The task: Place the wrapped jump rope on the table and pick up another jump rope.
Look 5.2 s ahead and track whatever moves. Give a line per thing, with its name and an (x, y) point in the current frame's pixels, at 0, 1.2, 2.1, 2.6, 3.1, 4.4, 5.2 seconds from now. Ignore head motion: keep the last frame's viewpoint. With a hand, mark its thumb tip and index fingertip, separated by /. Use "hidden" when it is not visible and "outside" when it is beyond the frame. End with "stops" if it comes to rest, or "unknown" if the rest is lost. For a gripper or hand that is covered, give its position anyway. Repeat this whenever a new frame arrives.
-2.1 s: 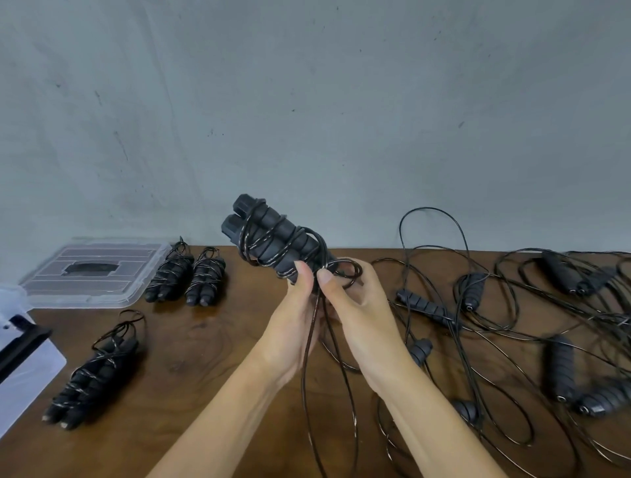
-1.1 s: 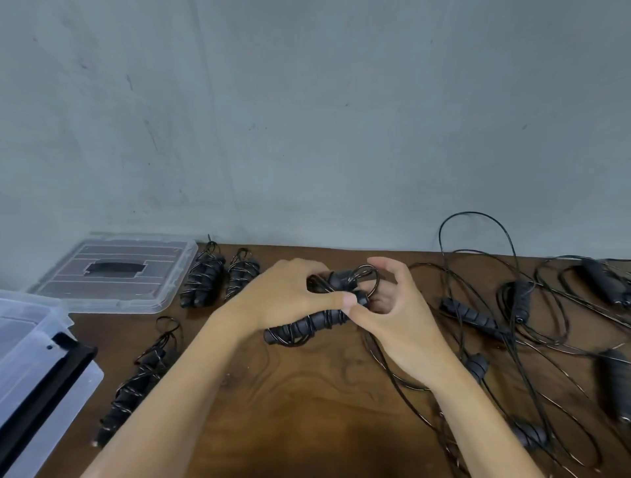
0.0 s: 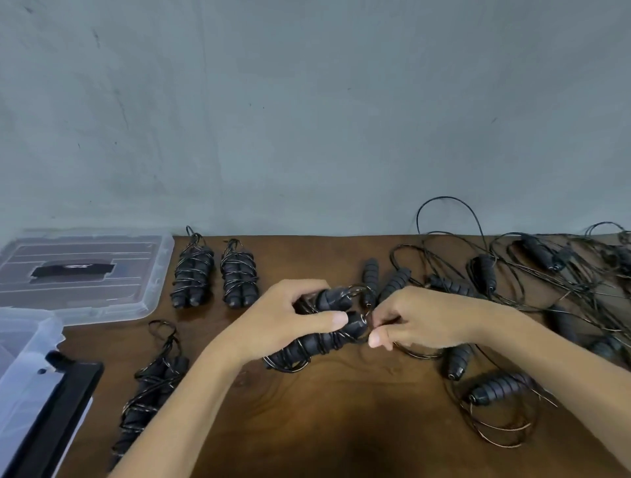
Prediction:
black jump rope with foam handles: (317, 330) (328, 314) (337, 317) (334, 315) (330, 316) (352, 323) (357, 305)
left hand: (348, 316)/(330, 323) (351, 300)/(346, 284) (346, 279)/(347, 267) (338, 260)/(337, 264) (322, 257)/(329, 274) (352, 277)/(351, 277) (371, 299)/(359, 281)
right hand: (365, 340)/(390, 350) (363, 303)/(332, 277) (366, 289)/(364, 290) (354, 279)/(368, 253) (382, 289)/(374, 266) (399, 268)/(399, 260) (373, 291)/(415, 303)

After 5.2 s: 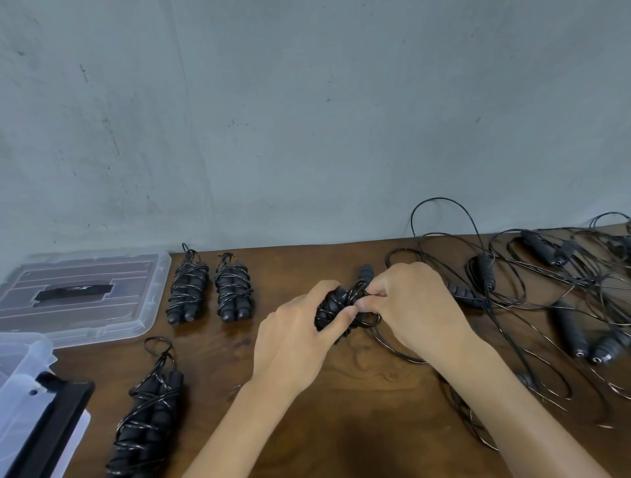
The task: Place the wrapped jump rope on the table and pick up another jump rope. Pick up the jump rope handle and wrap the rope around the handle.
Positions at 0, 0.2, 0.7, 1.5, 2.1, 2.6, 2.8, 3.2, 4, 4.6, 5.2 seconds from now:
black jump rope with foam handles: (336, 312) (335, 318) (328, 329) (305, 356) (251, 393) (239, 428) (241, 427) (231, 424) stops
black jump rope with foam handles: (366, 275) (366, 275) (366, 275) (366, 275) (366, 275) (366, 275) (366, 275) (366, 275) (366, 275) (384, 284) (387, 274)
left hand: (351, 305)/(341, 289) (350, 310)/(339, 296) (344, 321)/(334, 304) (328, 344)/(321, 327) (287, 356)/(276, 345) (257, 384)/(236, 377) (251, 380)/(213, 368) (252, 375)/(211, 353) (269, 335)/(236, 316) (364, 292)/(351, 290) (374, 279)/(372, 279)
right hand: (355, 297)/(394, 308) (349, 300)/(381, 313) (346, 310)/(336, 293) (327, 291)/(329, 315) (321, 298)/(312, 302) (281, 340)/(273, 340) (277, 345)/(269, 346) (279, 350)/(272, 350) (322, 332)/(314, 333) (398, 300)/(401, 298) (385, 285)/(383, 281)

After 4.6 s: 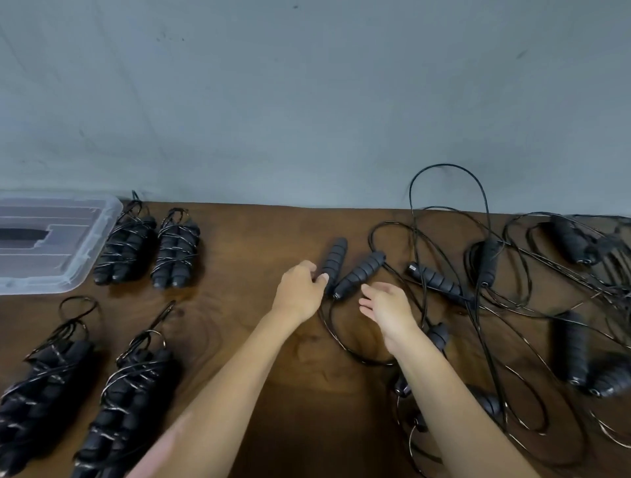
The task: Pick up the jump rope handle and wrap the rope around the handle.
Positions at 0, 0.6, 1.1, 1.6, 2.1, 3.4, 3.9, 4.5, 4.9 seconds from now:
black jump rope with foam handles: (345, 269) (344, 261) (356, 254) (364, 269) (350, 278) (321, 296) (287, 219) (341, 234) (257, 196)
left hand: (325, 273)/(315, 267) (331, 262)/(333, 260) (356, 266)/(365, 251) (366, 277)/(376, 260) (366, 303)/(373, 274) (348, 338)/(364, 340) (326, 230)/(329, 245) (378, 262)/(376, 273) (303, 203)/(307, 217)
right hand: (363, 288)/(371, 284) (346, 270)/(348, 263) (363, 268)/(366, 247) (371, 287)/(375, 262) (361, 296)/(356, 271) (312, 248)/(316, 238) (338, 357)/(342, 367) (452, 251)/(470, 258) (459, 311)/(472, 329)

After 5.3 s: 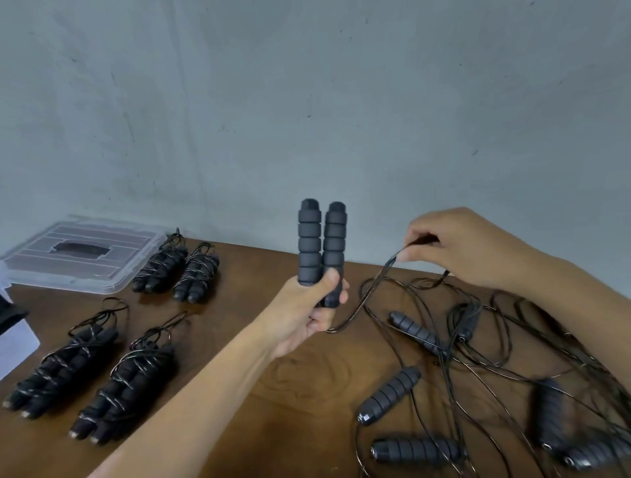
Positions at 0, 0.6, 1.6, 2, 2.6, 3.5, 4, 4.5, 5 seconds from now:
black jump rope with foam handles: (321, 250) (408, 303) (343, 272) (325, 271) (286, 268) (355, 301) (390, 316) (358, 288) (321, 272)
left hand: (340, 269)/(346, 289) (419, 305)/(413, 341) (369, 302)/(361, 299) (352, 293)/(348, 298) (299, 273)/(307, 288) (367, 306)/(351, 333) (379, 344)/(366, 345) (371, 317)/(369, 331) (334, 288)/(333, 283)
right hand: (396, 258)/(409, 262) (348, 273)/(351, 262) (372, 304)/(371, 327) (369, 311)/(366, 335) (354, 335)/(340, 316) (345, 257)/(338, 263) (363, 273)/(364, 280) (365, 298)/(379, 323) (355, 305)/(366, 331)

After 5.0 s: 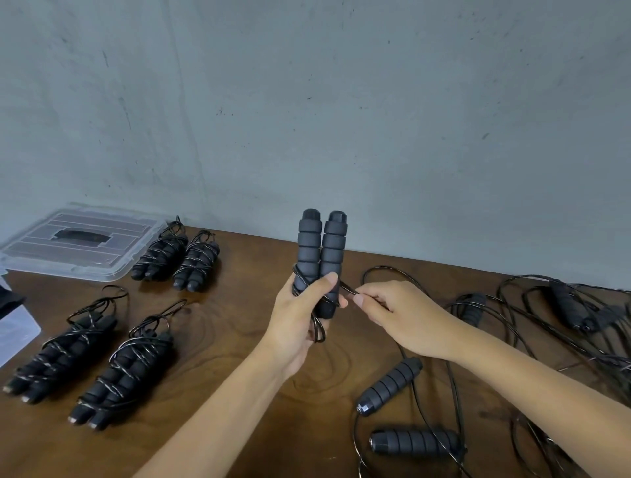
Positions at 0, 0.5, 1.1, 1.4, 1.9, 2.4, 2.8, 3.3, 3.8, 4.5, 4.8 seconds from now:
black jump rope with foam handles: (319, 261) (290, 269) (346, 286) (360, 299) (354, 293) (314, 273) (280, 269) (322, 295) (344, 322) (322, 259) (299, 258)
left hand: (332, 277)/(332, 273) (306, 275)/(300, 280) (357, 311)/(327, 300) (357, 323)/(334, 305) (350, 325)/(344, 309) (321, 279)/(327, 283) (293, 276)/(292, 281) (328, 316)/(311, 314) (338, 345)/(322, 324) (330, 274)/(328, 277) (306, 264)/(312, 271)
right hand: (355, 295)/(365, 322) (370, 283)/(355, 281) (358, 246)/(346, 253) (361, 235)/(355, 233) (373, 293)/(379, 303) (355, 279)/(353, 299) (373, 263)/(365, 273) (352, 229)/(357, 243) (377, 188)/(379, 211) (371, 233)/(370, 271) (360, 234)/(370, 270)

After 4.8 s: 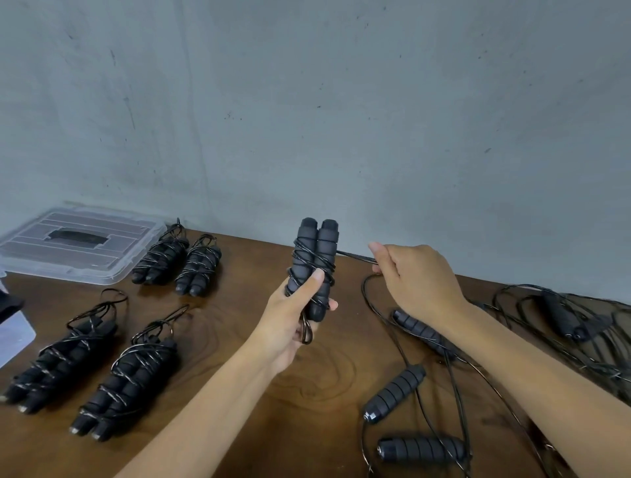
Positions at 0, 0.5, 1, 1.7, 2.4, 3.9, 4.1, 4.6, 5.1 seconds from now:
black jump rope with foam handles: (313, 266) (277, 267) (262, 268) (266, 258) (215, 229) (237, 275) (252, 250) (220, 225) (228, 240)
left hand: (320, 272)/(324, 279) (290, 281)/(286, 282) (274, 291)/(266, 288) (245, 284)/(255, 275) (229, 237)/(236, 248) (221, 288)/(227, 222) (239, 273)/(235, 233) (233, 247)/(233, 235) (238, 257)/(256, 270)
right hand: (375, 244)/(382, 279) (329, 180)/(356, 209) (245, 165)/(277, 186) (265, 199)/(277, 234) (263, 227)/(261, 236) (235, 244)/(237, 244) (269, 254)/(250, 257) (246, 255)/(237, 285) (228, 286)/(213, 315)

